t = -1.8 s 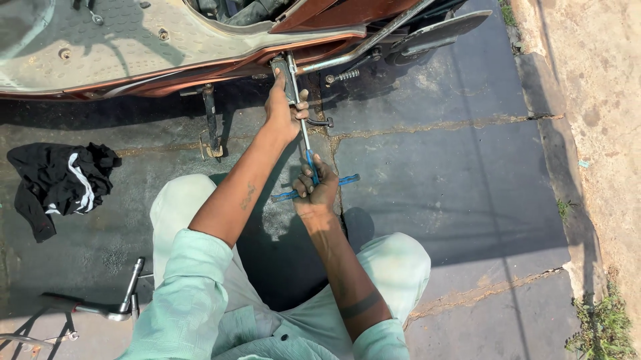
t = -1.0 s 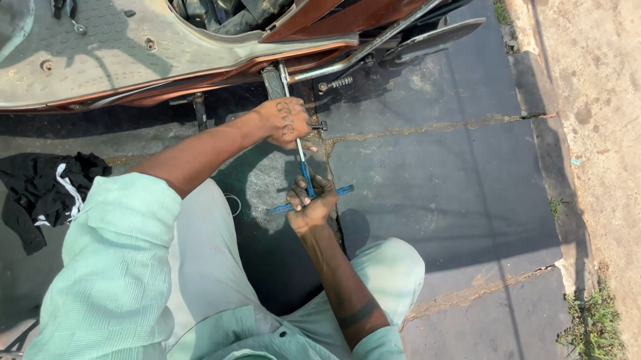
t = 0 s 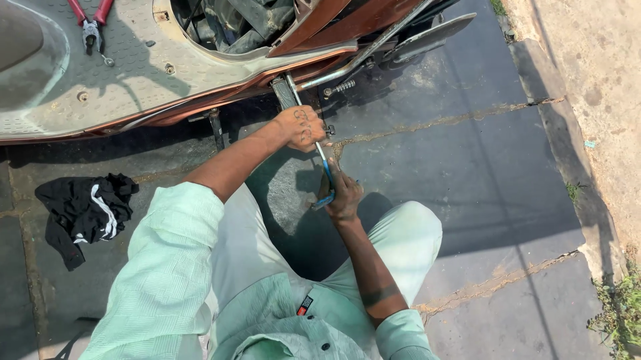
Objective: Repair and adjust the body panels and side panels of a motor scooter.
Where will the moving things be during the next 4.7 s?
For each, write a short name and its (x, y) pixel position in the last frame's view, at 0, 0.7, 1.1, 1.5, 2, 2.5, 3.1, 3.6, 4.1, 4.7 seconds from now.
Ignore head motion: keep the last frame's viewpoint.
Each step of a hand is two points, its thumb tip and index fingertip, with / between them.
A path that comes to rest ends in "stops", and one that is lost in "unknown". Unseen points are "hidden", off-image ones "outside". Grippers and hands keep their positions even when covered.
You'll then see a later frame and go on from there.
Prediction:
left hand: (312, 144)/(304, 140) (324, 143)/(308, 140) (329, 142)/(313, 136) (327, 147)/(310, 133) (306, 149)/(309, 133) (304, 147)/(314, 130) (313, 140)/(323, 135) (316, 171)/(311, 149) (310, 143)/(311, 132) (308, 119)/(313, 117)
right hand: (324, 174)/(328, 159) (323, 207)/(342, 163) (326, 178)/(328, 164) (322, 177)/(328, 165) (320, 179)/(326, 162) (318, 181)/(328, 159) (318, 179)/(322, 169) (327, 165)/(323, 166) (331, 171)/(323, 165) (338, 165)/(329, 175)

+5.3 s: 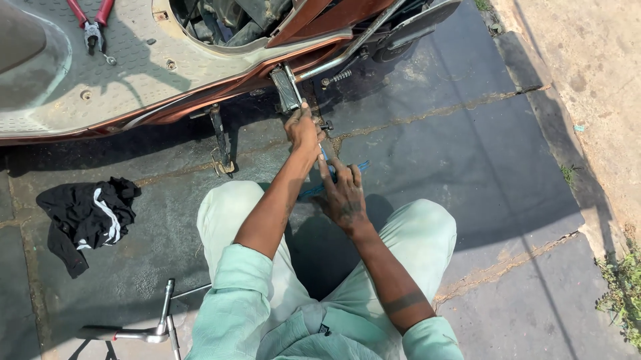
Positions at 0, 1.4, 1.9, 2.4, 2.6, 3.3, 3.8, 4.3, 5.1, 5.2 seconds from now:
blue T-handle socket wrench: (317, 141) (317, 137) (318, 139) (320, 133) (321, 131) (326, 129) (323, 132) stops
left hand: (306, 103)/(313, 109) (303, 102)/(309, 97) (306, 99)/(320, 109) (305, 96)/(321, 106) (307, 95)/(325, 106) (304, 94)/(318, 107) (311, 99)/(325, 112) (313, 106)/(326, 122) stops
right hand: (317, 203)/(322, 155) (330, 166)/(332, 144) (325, 151)/(321, 160) (316, 191)/(333, 148) (324, 157)/(334, 143) (346, 184)/(352, 162) (350, 163)/(331, 172) (327, 184)/(346, 165) (325, 182)/(342, 168) (330, 174)/(344, 170)

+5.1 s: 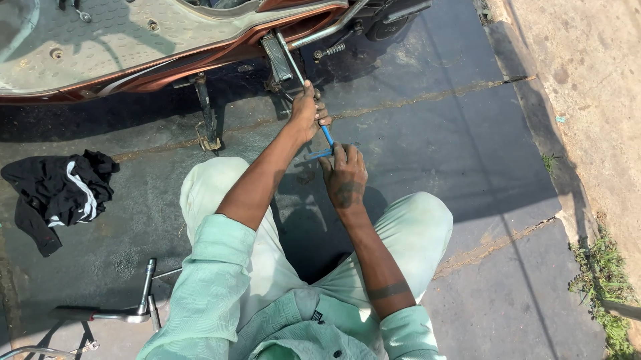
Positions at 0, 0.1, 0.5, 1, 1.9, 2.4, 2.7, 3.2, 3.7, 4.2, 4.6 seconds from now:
blue T-handle socket wrench: (317, 110) (316, 112) (316, 112) (314, 109) (304, 110) (316, 115) (311, 112) stops
left hand: (306, 80)/(318, 98) (304, 80)/(317, 99) (300, 77)/(311, 97) (298, 79)/(310, 96) (289, 73)/(300, 89) (288, 66)/(302, 84) (282, 66)/(298, 79) (301, 80)/(315, 87) stops
right hand: (319, 161)/(337, 147) (324, 154)/(338, 150) (344, 146)/(347, 154) (341, 142)/(328, 158) (333, 144)/(331, 159) (346, 143)/(332, 154) (330, 158)/(338, 170) (332, 149)/(328, 154) (318, 162)/(338, 141) (339, 145)/(327, 170) (332, 147)/(327, 157)

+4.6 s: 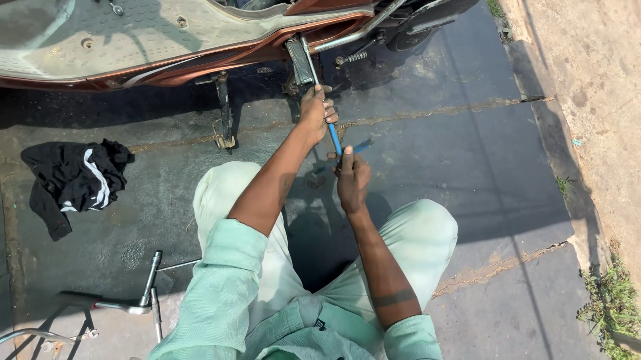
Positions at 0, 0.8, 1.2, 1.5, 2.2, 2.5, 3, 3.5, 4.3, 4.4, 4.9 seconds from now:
left hand: (318, 83)/(329, 89) (317, 82)/(328, 88) (317, 80)/(327, 87) (301, 66)/(312, 81) (315, 85)/(325, 97) (312, 84)/(320, 98) (313, 82)/(323, 95) (311, 79)/(323, 91) (309, 77)/(320, 83) (308, 79)/(320, 82) (328, 108)/(331, 114)
right hand: (346, 150)/(340, 160) (357, 147)/(338, 162) (327, 169)/(346, 148) (336, 151)/(337, 167) (331, 153)/(331, 168) (344, 152)/(339, 167) (339, 154)/(339, 159) (335, 166)/(352, 155) (331, 173)/(343, 151) (327, 169)/(342, 148) (353, 147)/(328, 157)

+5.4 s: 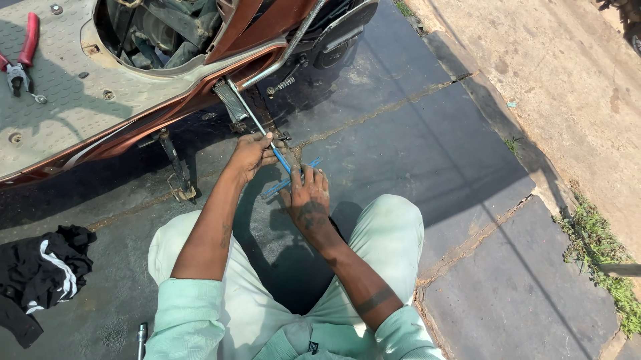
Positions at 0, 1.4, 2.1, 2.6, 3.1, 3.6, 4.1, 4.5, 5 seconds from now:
left hand: (270, 133)/(277, 138) (266, 128)/(273, 133) (264, 126)/(272, 132) (264, 127)/(271, 133) (260, 125)/(268, 130) (258, 124)/(268, 130) (259, 125)/(267, 131) (276, 148)/(280, 154) (336, 136)/(317, 141)
right hand: (281, 193)/(294, 165) (300, 184)/(318, 156) (300, 175)/(306, 178) (278, 189)/(302, 162) (307, 167)/(301, 186) (312, 170)/(328, 156) (276, 196)/(294, 170) (271, 178)/(288, 172) (278, 175)/(284, 164)

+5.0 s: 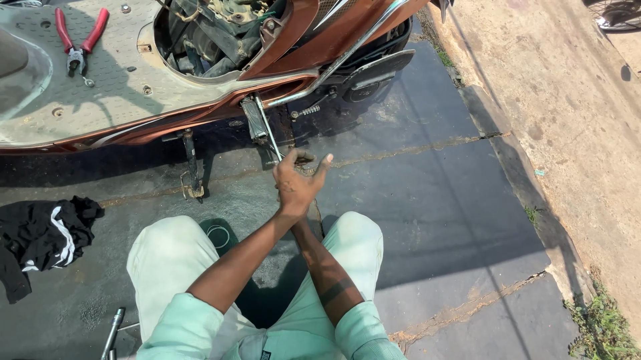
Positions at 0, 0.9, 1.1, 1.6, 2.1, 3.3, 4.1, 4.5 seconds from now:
blue T-handle socket wrench: (278, 156) (285, 150) (284, 152) (279, 152) (272, 153) (274, 155) (271, 161) (302, 228)
left hand: (329, 159)/(311, 160) (298, 160)/(275, 151) (288, 189)/(295, 196) (293, 204)/(290, 207) (289, 207)/(291, 209) (288, 201)/(283, 209) (285, 204)/(280, 206) (209, 150)/(194, 152)
right hand: (274, 186)/(283, 177) (296, 171)/(286, 170) (294, 164)/(285, 169) (290, 198)/(290, 191) (292, 201)/(293, 200) (292, 195)/(302, 196) (286, 197)/(289, 194) (306, 254)/(313, 252)

